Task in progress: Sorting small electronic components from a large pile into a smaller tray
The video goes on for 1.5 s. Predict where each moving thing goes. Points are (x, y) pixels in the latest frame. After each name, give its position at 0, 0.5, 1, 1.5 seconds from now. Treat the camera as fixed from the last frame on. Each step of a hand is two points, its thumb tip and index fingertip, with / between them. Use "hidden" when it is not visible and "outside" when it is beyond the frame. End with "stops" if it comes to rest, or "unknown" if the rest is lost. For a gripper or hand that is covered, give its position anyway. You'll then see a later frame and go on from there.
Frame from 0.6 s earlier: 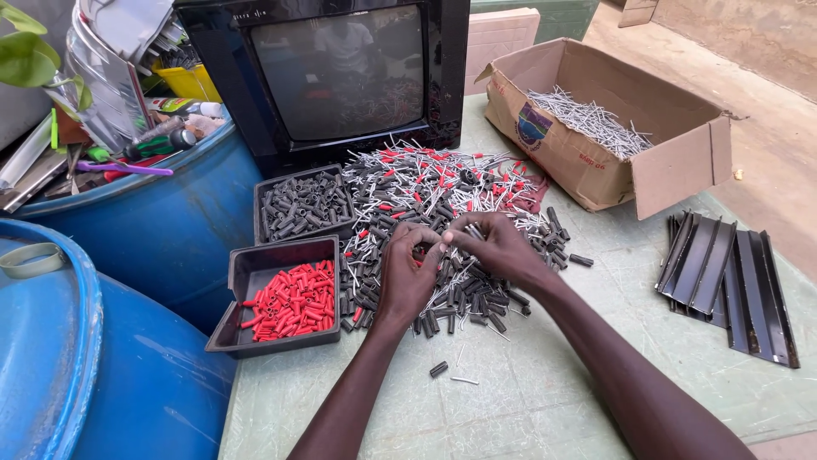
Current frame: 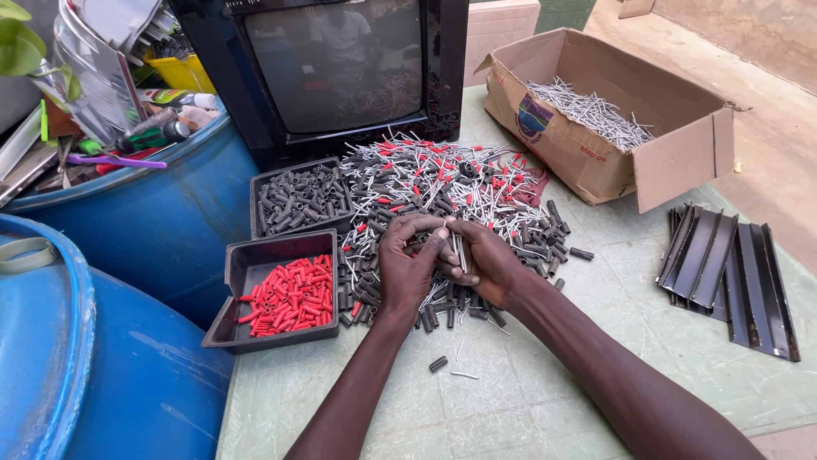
bunch of thin silver metal pins: (460, 252) (495, 227) hidden hidden
small black plastic sleeves: (417, 240) (414, 248) stops
left hand: (446, 231)/(443, 220) (437, 292)/(447, 276) (419, 262)/(428, 262) (418, 257)/(426, 256)
right hand: (444, 217)/(439, 234) (483, 187)/(484, 216) (444, 283)/(438, 259) (445, 288)/(440, 266)

